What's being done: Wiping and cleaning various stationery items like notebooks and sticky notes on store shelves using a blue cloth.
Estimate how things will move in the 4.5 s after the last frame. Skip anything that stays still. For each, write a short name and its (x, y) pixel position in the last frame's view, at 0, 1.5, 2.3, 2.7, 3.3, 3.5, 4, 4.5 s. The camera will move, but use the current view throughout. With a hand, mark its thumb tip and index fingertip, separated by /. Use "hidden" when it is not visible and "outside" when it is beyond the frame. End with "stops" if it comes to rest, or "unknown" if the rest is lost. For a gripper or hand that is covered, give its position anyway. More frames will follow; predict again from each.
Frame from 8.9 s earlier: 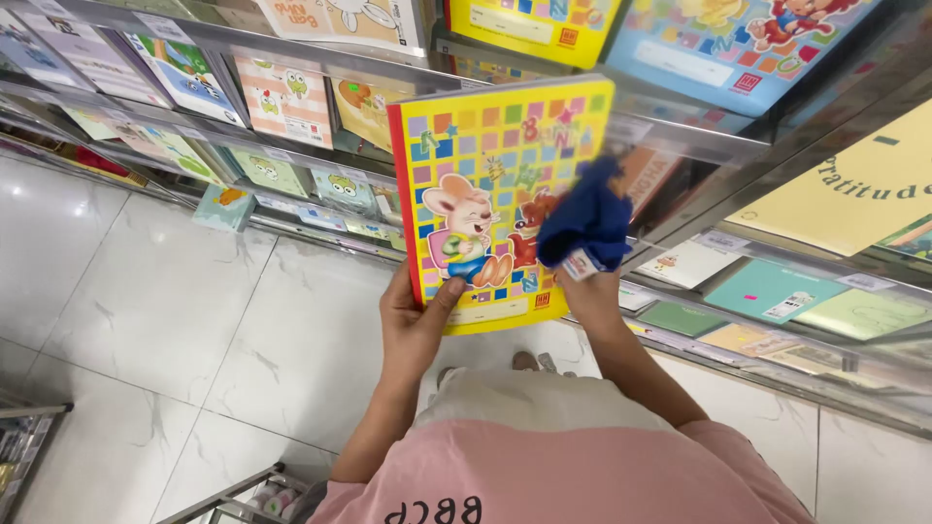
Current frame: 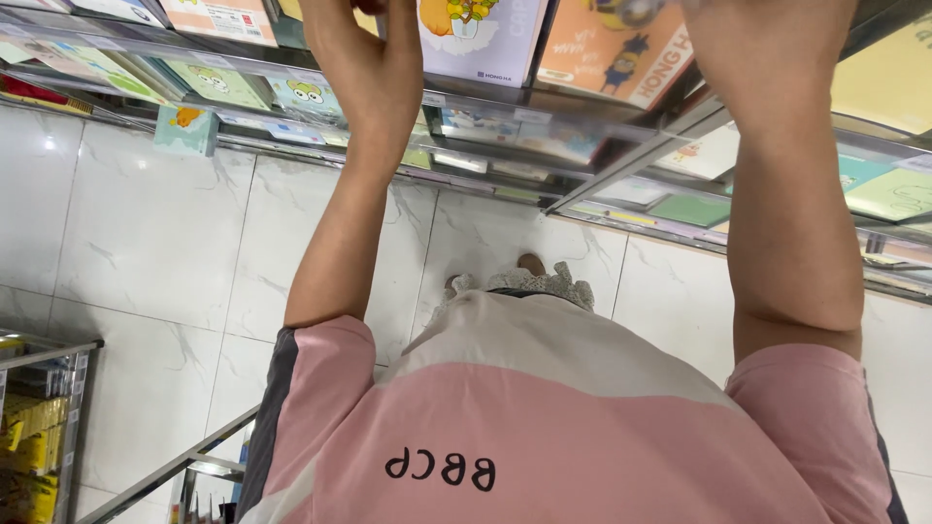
blue cloth: hidden (602, 179) (404, 228) (543, 128) (540, 181) (558, 148) (597, 93) (592, 164)
lavender capybara notebook: (475, 20) (440, 133) (402, 171) (456, 197) (440, 141) (477, 100) (491, 11) (493, 24)
left hand: outside/(392, 3) (406, 167)/(402, 141) (371, 219)/(372, 192) (404, 226)/(406, 207) (404, 180)/(391, 168) (432, 141)/(402, 130) (446, 5)/(422, 4) (448, 24)/(413, 8)

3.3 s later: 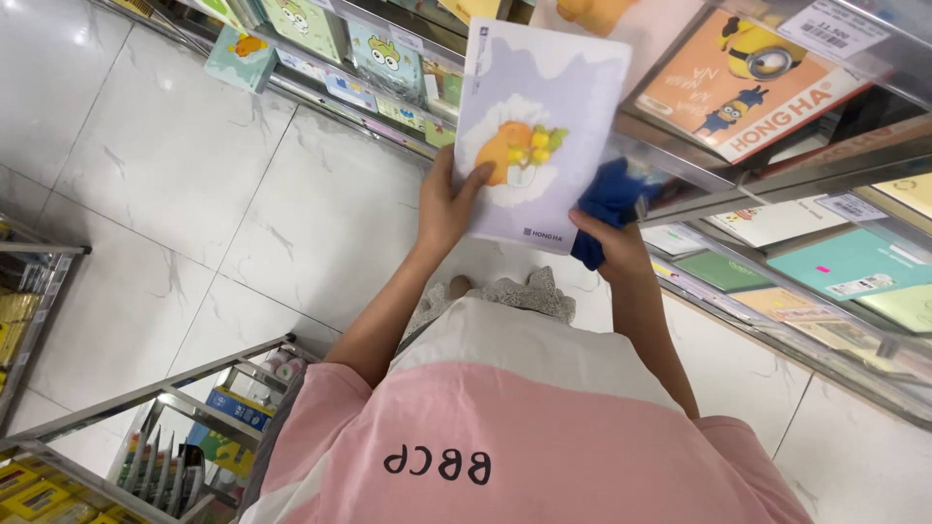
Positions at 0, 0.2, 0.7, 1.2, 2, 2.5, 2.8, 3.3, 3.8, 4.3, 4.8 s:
blue cloth: (612, 204) (637, 176) (692, 133) (666, 201) (524, 184) (452, 104) (411, 17) outside outside (325, 65) (193, 5)
lavender capybara notebook: (536, 138) (577, 109) (610, 27) (608, 40) (592, 24) stops
left hand: (489, 167)/(475, 153) (523, 136)/(495, 118) (567, 9)/(543, 2) (562, 29)/(533, 4) (393, 232)/(381, 225) (370, 266)/(362, 264) (350, 255)/(346, 251) (288, 158)/(287, 152) outside outside (199, 19)/(208, 3)
right hand: (577, 215)/(588, 185) (595, 186)/(615, 162) (663, 140)/(704, 127) (641, 207)/(657, 193) (509, 190)/(521, 167) (438, 112)/(449, 79) (395, 25)/outside outside (319, 16)/outside (309, 71)/(323, 45) (188, 67)/outside

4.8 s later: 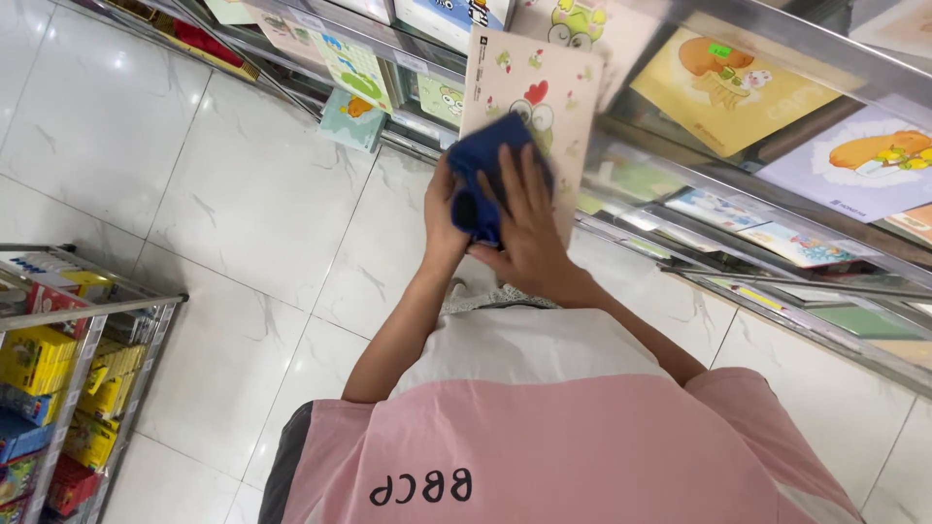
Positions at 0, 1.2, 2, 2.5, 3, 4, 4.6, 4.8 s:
blue cloth: (495, 175) (613, 192) (685, 82) (695, 93) (665, 144) (563, 138) (396, 168) (357, 185)
pink frog notebook: (527, 131) (552, 162) (608, 38) (603, 39) (590, 46) (583, 27) stops
left hand: (468, 169)/(465, 146) (487, 188)/(490, 180) (556, 62)/(532, 8) (554, 42)/outside (605, 94)/(577, 50) (435, 232)/(419, 213) (379, 344)/(382, 352) (370, 341)/(372, 346)
right hand: (481, 232)/(495, 164) (613, 167)/(566, 144) (629, 100)/(660, 94) (662, 110)/(709, 105) (638, 160)/(673, 156) (545, 147)/(572, 112) (381, 182)/(396, 149) (343, 200)/(355, 167)

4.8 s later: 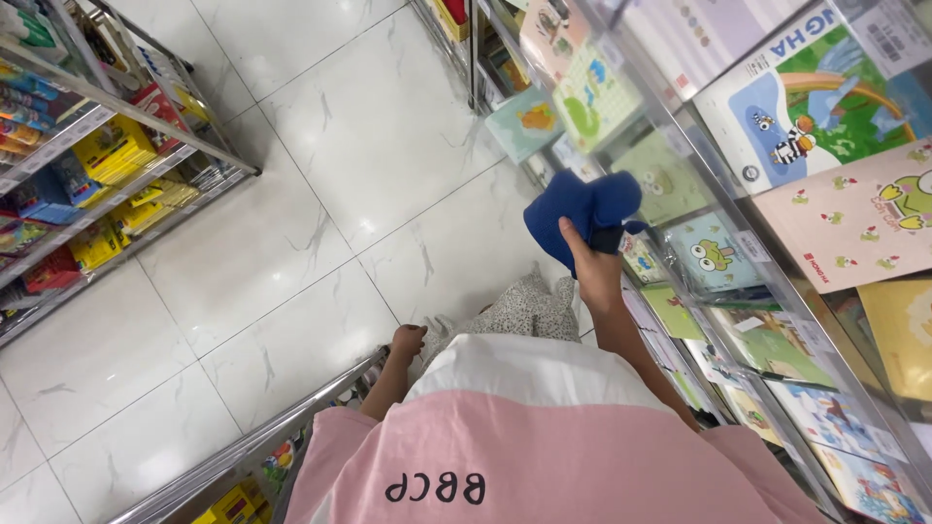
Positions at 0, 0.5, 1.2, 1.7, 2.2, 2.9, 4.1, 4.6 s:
blue cloth: (581, 215) (567, 160) (541, 15) outside outside outside outside outside
left hand: (429, 326)/(424, 330) (432, 319)/(424, 328) (413, 186)/(409, 192) (385, 206)/(384, 220) (322, 114)/(322, 124) (280, 123)/(279, 137) outside outside
right hand: (565, 221)/(586, 198) (549, 168)/(563, 155) (527, 23)/(543, 5) outside outside outside outside outside

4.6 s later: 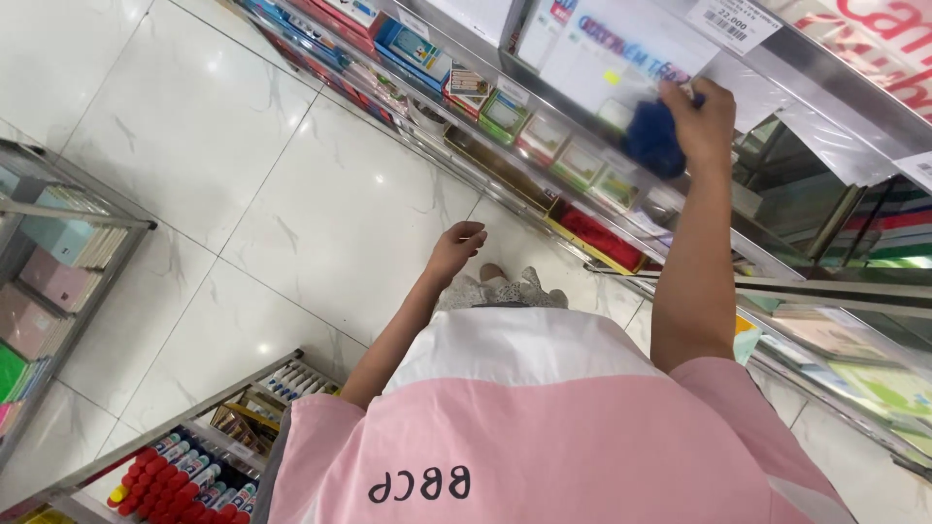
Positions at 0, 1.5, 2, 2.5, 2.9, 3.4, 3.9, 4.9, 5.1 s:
blue cloth: (657, 135) (499, 170) (520, 148) (628, 222) (669, 151) (671, 76) (673, 61) (706, 113) (709, 162)
white pack of test paper: (623, 55) (492, 162) (572, 213) (564, 165) (611, 94) (610, 59) (624, 49) (609, 53) (607, 53)
left hand: (481, 233)/(481, 227) (484, 236)/(481, 214) (497, 242)/(510, 222) (500, 203)/(509, 204) (529, 137)/(512, 136) (573, 64)/(534, 8) (580, 40)/(553, 14) (554, 74)/(531, 22) (529, 95)/(512, 47)
right hand: (667, 83)/(683, 101) (494, 207)/(502, 159) (616, 206)/(577, 183) (645, 224)/(619, 190) (627, 148)/(674, 138) (648, 63)/(677, 61) (668, 67)/(675, 77) (700, 103)/(730, 95) (705, 151)/(738, 144)

